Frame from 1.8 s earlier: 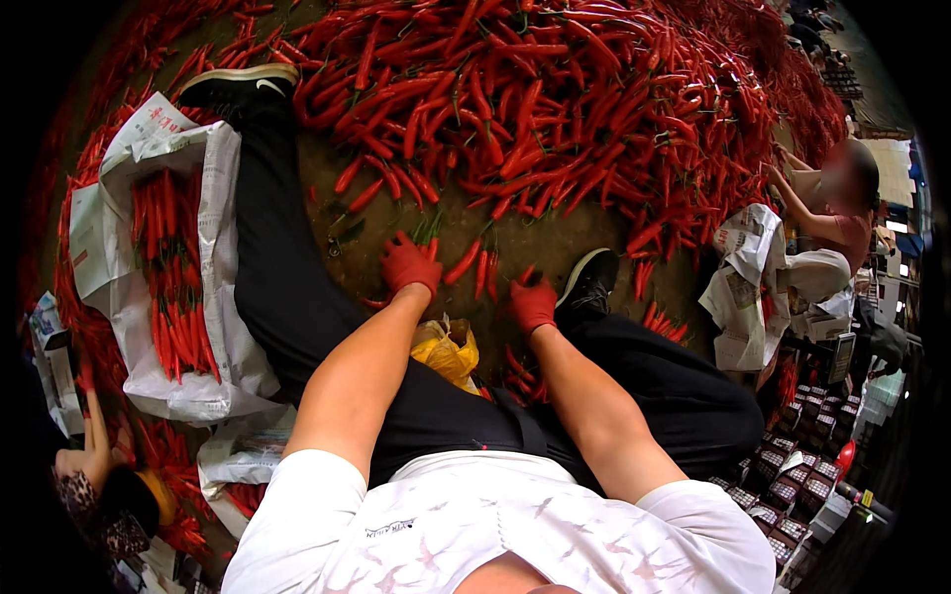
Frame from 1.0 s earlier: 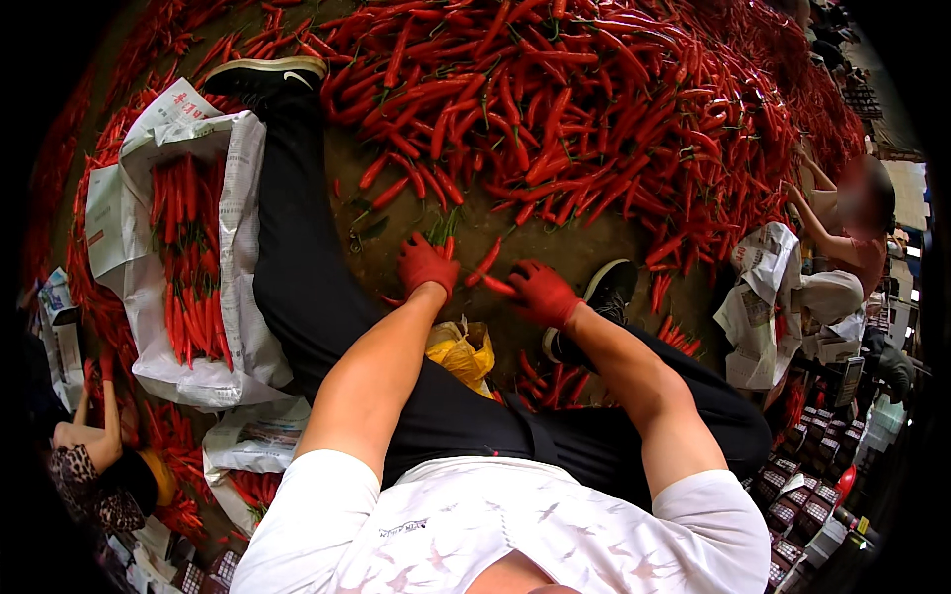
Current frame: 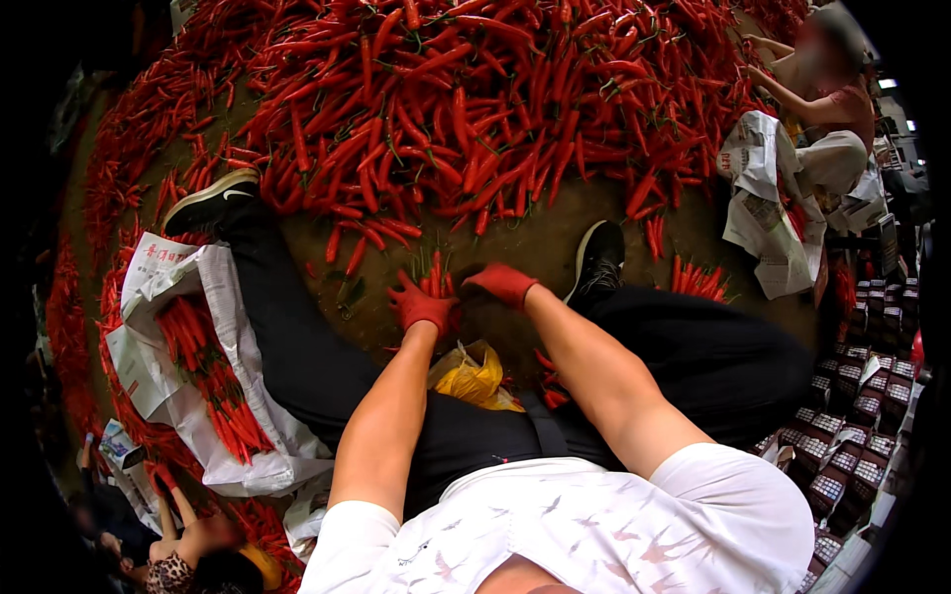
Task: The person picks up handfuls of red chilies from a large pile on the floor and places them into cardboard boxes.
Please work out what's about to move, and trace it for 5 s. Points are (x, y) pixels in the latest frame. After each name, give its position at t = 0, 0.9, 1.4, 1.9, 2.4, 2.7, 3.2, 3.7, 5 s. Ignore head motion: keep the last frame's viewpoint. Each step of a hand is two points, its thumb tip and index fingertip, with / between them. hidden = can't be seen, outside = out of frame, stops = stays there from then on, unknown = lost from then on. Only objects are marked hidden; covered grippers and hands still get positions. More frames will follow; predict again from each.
bunch of red chilies: (434, 285) (418, 285) (418, 289) (419, 288) (421, 286) (390, 304) (413, 291) stops
left hand: (456, 294)/(397, 272) (442, 291)/(382, 273) (440, 290)/(382, 273) (441, 296)/(384, 271) (443, 293)/(387, 271) (432, 295)/(372, 291) (434, 295)/(378, 278) stops
right hand: (467, 281)/(466, 266) (536, 273)/(504, 240) (482, 293)/(510, 296) (477, 260)/(504, 248) (476, 258)/(484, 240) (447, 291)/(445, 274) (481, 304)/(467, 280) (479, 255)/(502, 232) (538, 245)/(544, 218)

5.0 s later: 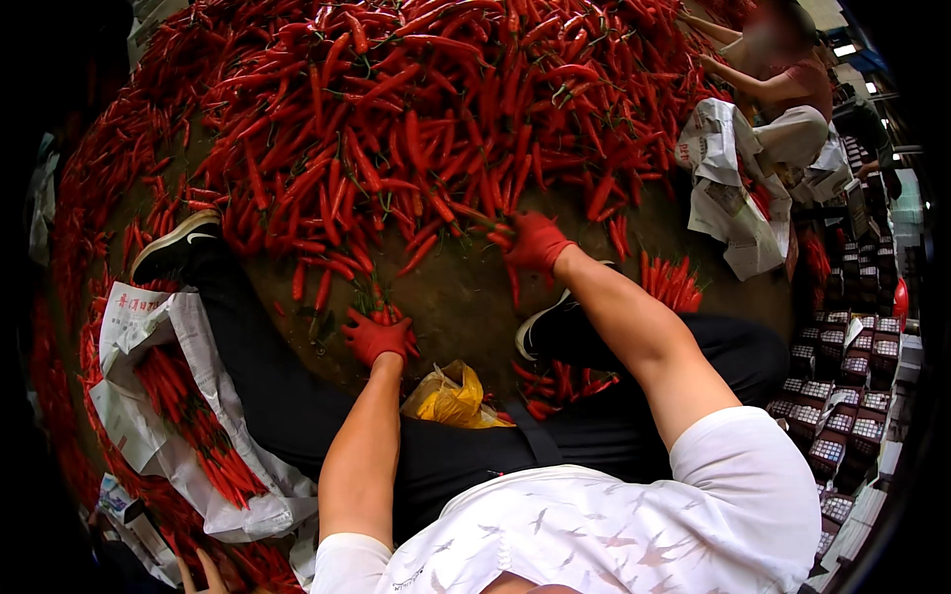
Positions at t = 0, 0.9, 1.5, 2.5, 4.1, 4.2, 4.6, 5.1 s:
bunch of red chilies: (385, 316) (408, 283) (166, 401) (179, 352) hidden hidden hidden hidden
few short red chilies: hidden hidden hidden hidden (339, 275) (339, 278) (333, 305) (330, 288)
left hand: (409, 322)/(349, 309) (412, 283)/(349, 256) (172, 387)/(166, 376) (154, 342)/(162, 334) (350, 279)/(341, 257) (349, 280)/(339, 257) (341, 301)/(318, 292) (324, 293)/(320, 267)
right hand: (502, 258)/(506, 231) (394, 244)/(390, 244) (175, 422)/(164, 405) (478, 196)/(494, 176) (431, 320)/(405, 307) (430, 321)/(403, 306) (384, 289)/(384, 257) (404, 296)/(386, 278)

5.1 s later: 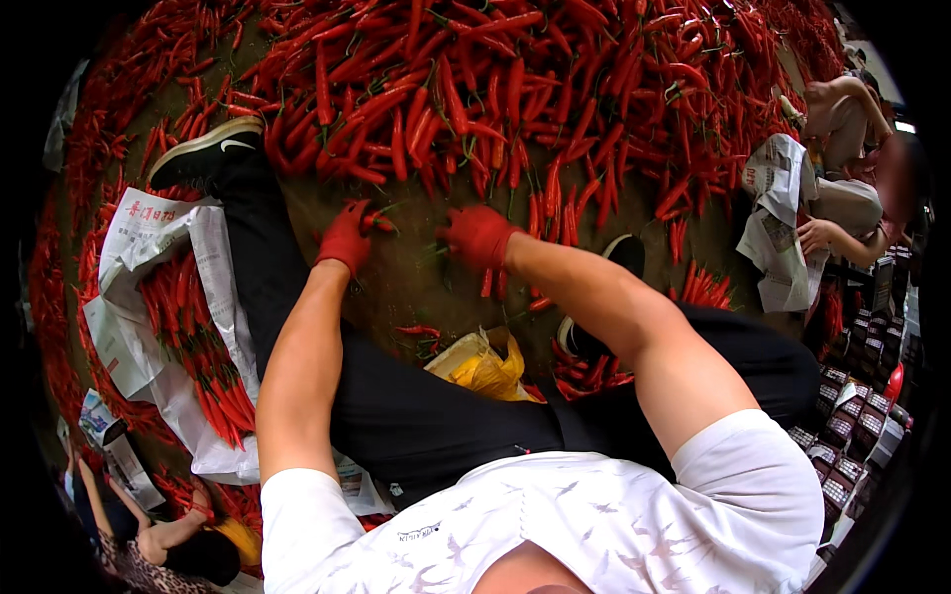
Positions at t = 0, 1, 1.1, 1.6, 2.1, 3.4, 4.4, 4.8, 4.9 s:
few short red chilies: (374, 223) (399, 240) (411, 236) (470, 303) hidden hidden hidden hidden hidden
left hand: (367, 227)/(368, 199) (412, 234)/(407, 228) (428, 235)/(424, 223) (476, 306)/(484, 293) (470, 274)/(486, 256) (468, 258)/(444, 233) (456, 262)/(420, 230) stops
right hand: (458, 248)/(442, 225) (511, 278)/(511, 249) (532, 284)/(533, 255) (558, 301)/(539, 277) (538, 304)/(534, 290) (469, 246)/(467, 258) (567, 241)/(548, 230) (526, 211)/(549, 202) (526, 218)/(540, 216)

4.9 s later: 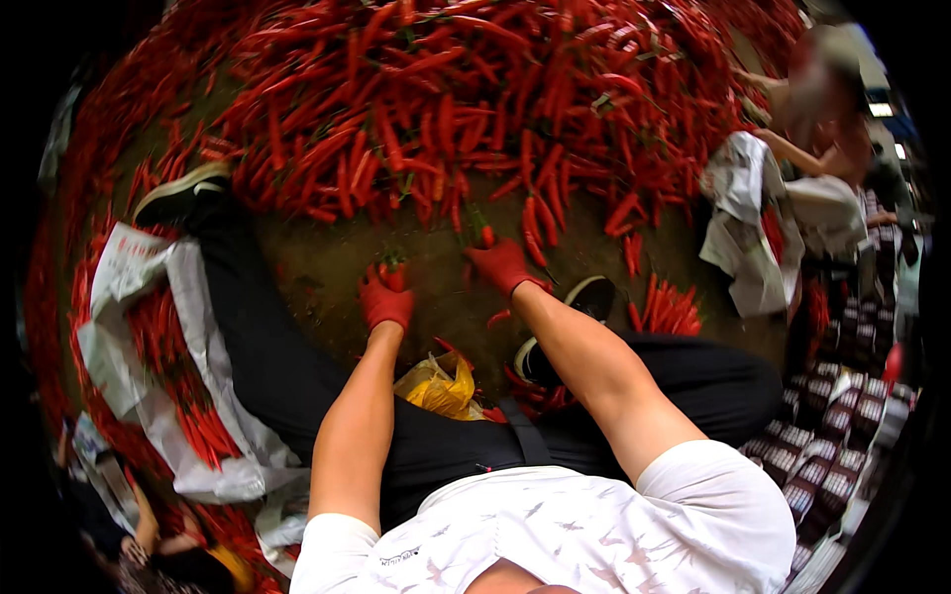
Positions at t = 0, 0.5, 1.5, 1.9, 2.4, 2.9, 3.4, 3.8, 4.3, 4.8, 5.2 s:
bunch of red chilies: (391, 276) (391, 273) (394, 278) (388, 276) (387, 277) (414, 275) (373, 272) (386, 271) (397, 271) (388, 272) (389, 274)
small handful of red chilies: hidden hidden (532, 273) (472, 279) (478, 229) (487, 255) (426, 274) (436, 258) hidden hidden hidden
left hand: (409, 287)/(376, 261) (406, 288)/(370, 258) (409, 289)/(373, 260) (405, 291)/(369, 261) (406, 295)/(373, 262) (428, 292)/(399, 258) (392, 279)/(351, 270) (407, 275)/(358, 259) (420, 271)/(357, 258) (411, 283)/(358, 248) (412, 283)/(353, 255)
right hand: (472, 246)/(488, 243) (522, 288)/(504, 274) (547, 262)/(528, 243) (486, 273)/(485, 253) (474, 229)/(496, 220) (481, 269)/(506, 252) (433, 308)/(446, 270) (419, 268)/(443, 247) (466, 217)/(480, 226) (493, 220)/(517, 220) (513, 255)/(518, 245)

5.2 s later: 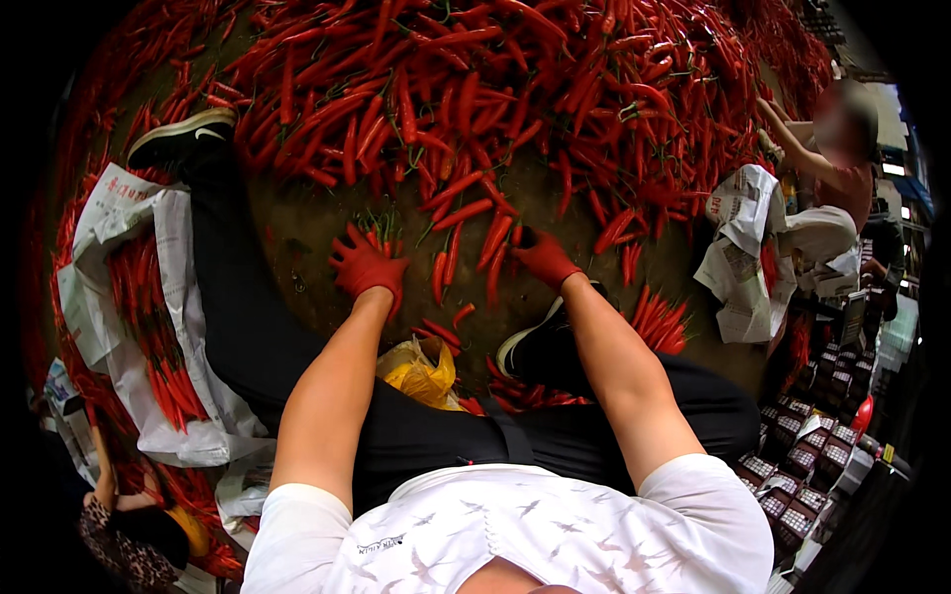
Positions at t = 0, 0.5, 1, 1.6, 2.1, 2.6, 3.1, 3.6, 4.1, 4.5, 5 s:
handful of red chilies: (501, 249) (502, 260) (497, 244) (535, 269) (485, 217) (493, 237) (492, 286) (488, 248) (491, 238) (462, 290) (453, 298)
right hand: (512, 247)/(518, 238) (495, 255)/(514, 260) (489, 218)/(520, 218) (538, 231)/(546, 238) (476, 174)/(491, 180) (492, 206)/(512, 204) (478, 263)/(488, 245) (484, 261)/(478, 238) (478, 198)/(497, 197) (455, 308)/(436, 280) (449, 260)/(468, 265)

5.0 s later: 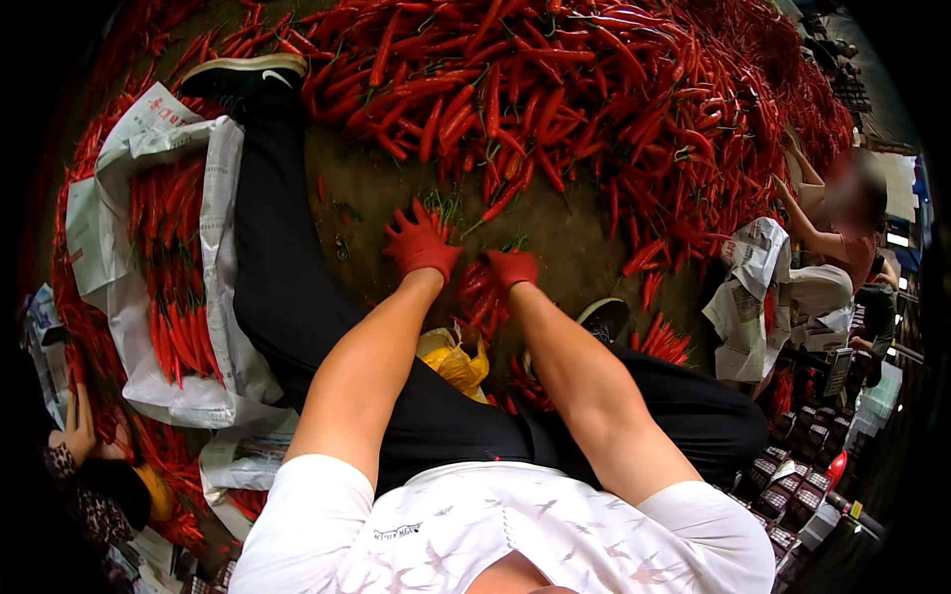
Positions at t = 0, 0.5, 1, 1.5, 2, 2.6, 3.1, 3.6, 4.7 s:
bunch of red chilies: (434, 227) (418, 261) (442, 262) (161, 284) (194, 295) (160, 284) (180, 303) stops
left hand: (454, 251)/(412, 202) (429, 250)/(383, 210) (450, 247)/(405, 210) (156, 270)/(146, 211) (201, 267)/(189, 241) (157, 261)/(142, 277) (205, 244)/(172, 242) (185, 238)/(162, 232) (455, 275)/(430, 260)
right hand: (487, 257)/(503, 264) (439, 241)/(451, 237) (444, 223)/(438, 226) (149, 224)/(163, 218) (465, 168)/(482, 166) (463, 126)/(474, 85) (494, 235)/(505, 199) (528, 271)/(522, 244) (496, 309)/(483, 288)

